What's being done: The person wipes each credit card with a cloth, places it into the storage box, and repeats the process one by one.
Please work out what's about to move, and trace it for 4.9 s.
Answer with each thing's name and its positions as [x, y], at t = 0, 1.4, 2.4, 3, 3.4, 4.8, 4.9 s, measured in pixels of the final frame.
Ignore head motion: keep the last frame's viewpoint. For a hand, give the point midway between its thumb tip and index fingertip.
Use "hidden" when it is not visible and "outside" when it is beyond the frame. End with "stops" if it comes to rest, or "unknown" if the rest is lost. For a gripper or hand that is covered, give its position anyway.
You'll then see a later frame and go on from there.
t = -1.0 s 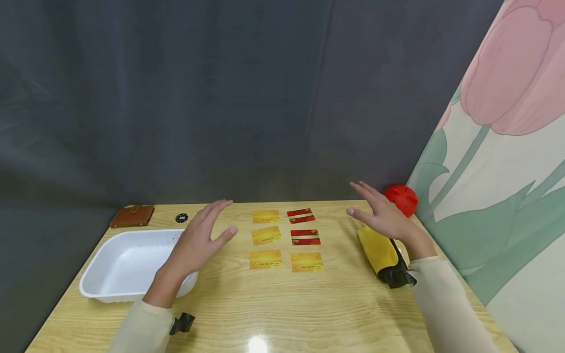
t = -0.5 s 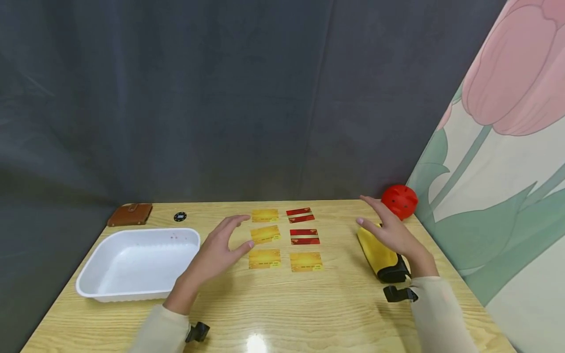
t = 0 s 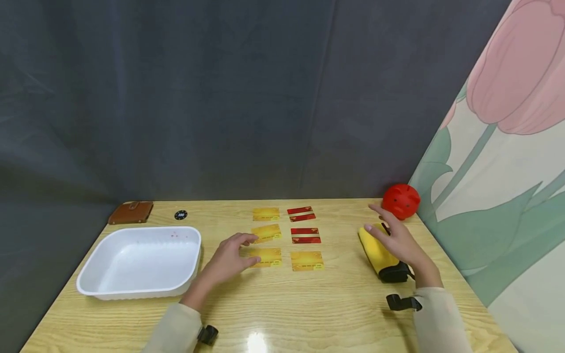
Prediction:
yellow credit card: [266, 258] [265, 256] [267, 251] [273, 242] [277, 231] stops
folded yellow and black cloth: [381, 254] [380, 252] [377, 252] [374, 243] [360, 234] [301, 246] [299, 246]
left hand: [265, 249] [262, 258] [264, 252] [269, 244] [272, 235] [279, 228] [280, 228]
right hand: [374, 217] [377, 238] [375, 239] [372, 227] [358, 218] [300, 232] [298, 233]

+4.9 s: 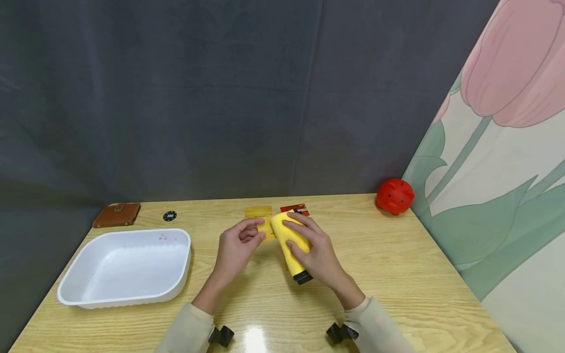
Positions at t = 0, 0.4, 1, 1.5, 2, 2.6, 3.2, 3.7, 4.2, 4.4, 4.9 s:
yellow credit card: [267, 228] [263, 228] [270, 230] [275, 227] [265, 223] [264, 222] [261, 222] [260, 218] [264, 217] [267, 217] [259, 220]
folded yellow and black cloth: [291, 247] [288, 251] [295, 244] [319, 231] [331, 226] [330, 227] [330, 227] [329, 227] [310, 227] [298, 232] [283, 241]
left hand: [272, 229] [271, 229] [273, 230] [270, 228] [260, 225] [257, 224] [253, 222] [253, 221] [259, 219] [263, 219] [268, 222]
right hand: [290, 234] [286, 239] [295, 231] [319, 217] [331, 211] [331, 213] [330, 213] [329, 212] [310, 212] [297, 217] [281, 228]

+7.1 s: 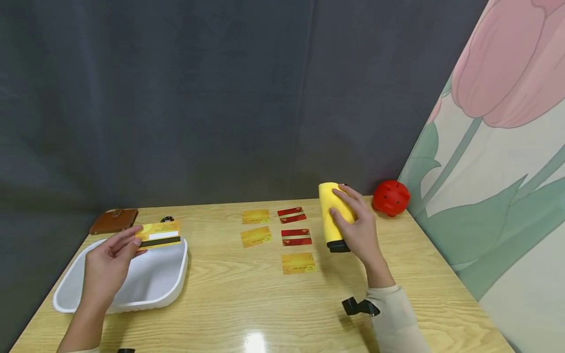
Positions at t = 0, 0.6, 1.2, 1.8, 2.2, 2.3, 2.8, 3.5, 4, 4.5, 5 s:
yellow credit card: [159, 235] [154, 252] [162, 259] [163, 262] [163, 259] [163, 258] [163, 260] [165, 268] stops
left hand: [147, 233] [145, 246] [156, 254] [160, 256] [160, 254] [159, 253] [157, 253] [168, 243] [222, 230] [254, 228] [256, 229]

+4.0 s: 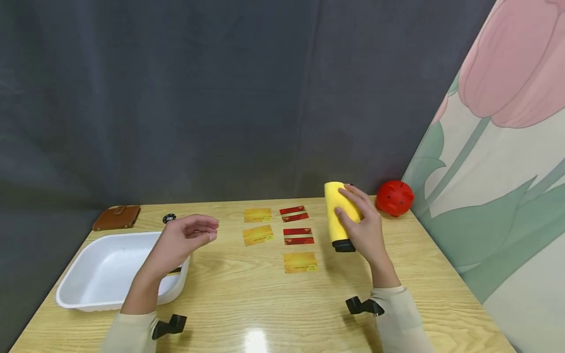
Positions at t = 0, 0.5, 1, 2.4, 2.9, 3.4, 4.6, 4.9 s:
yellow credit card: [258, 235] [258, 235] [258, 235] [258, 235] [255, 231] [255, 228] [272, 219] [272, 220]
folded yellow and black cloth: [341, 217] [342, 217] [342, 217] [341, 218] [341, 217] [340, 219] [317, 227] [305, 234]
left hand: [224, 229] [256, 227] [258, 228] [256, 237] [252, 234] [250, 231] [267, 223] [268, 223]
right hand: [344, 200] [345, 200] [345, 200] [344, 201] [344, 201] [343, 202] [318, 211] [305, 218]

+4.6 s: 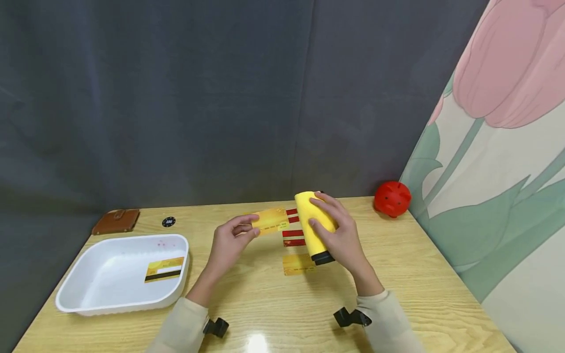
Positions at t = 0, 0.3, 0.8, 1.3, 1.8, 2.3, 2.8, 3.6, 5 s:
folded yellow and black cloth: [315, 227] [304, 235] [289, 243] [288, 242] [313, 229] [320, 226] [320, 226] [320, 226] [293, 242]
right hand: [316, 212] [303, 219] [288, 229] [287, 229] [312, 215] [319, 211] [320, 210] [319, 210] [291, 228]

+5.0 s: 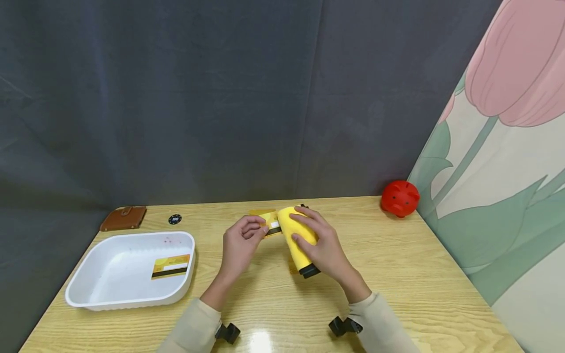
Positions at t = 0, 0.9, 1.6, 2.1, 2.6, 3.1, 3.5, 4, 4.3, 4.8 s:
yellow credit card: [271, 224] [269, 227] [282, 225] [265, 217] [208, 226] [172, 238] [166, 246] [166, 256] [169, 259] [172, 259]
folded yellow and black cloth: [299, 241] [292, 245] [322, 230] [330, 225] [333, 224] stops
left hand: [274, 225] [277, 228] [277, 228] [257, 221] [199, 230] [164, 241] [156, 248] [159, 251] [164, 254] [167, 255]
right hand: [297, 227] [291, 231] [320, 215] [330, 209] [332, 209] stops

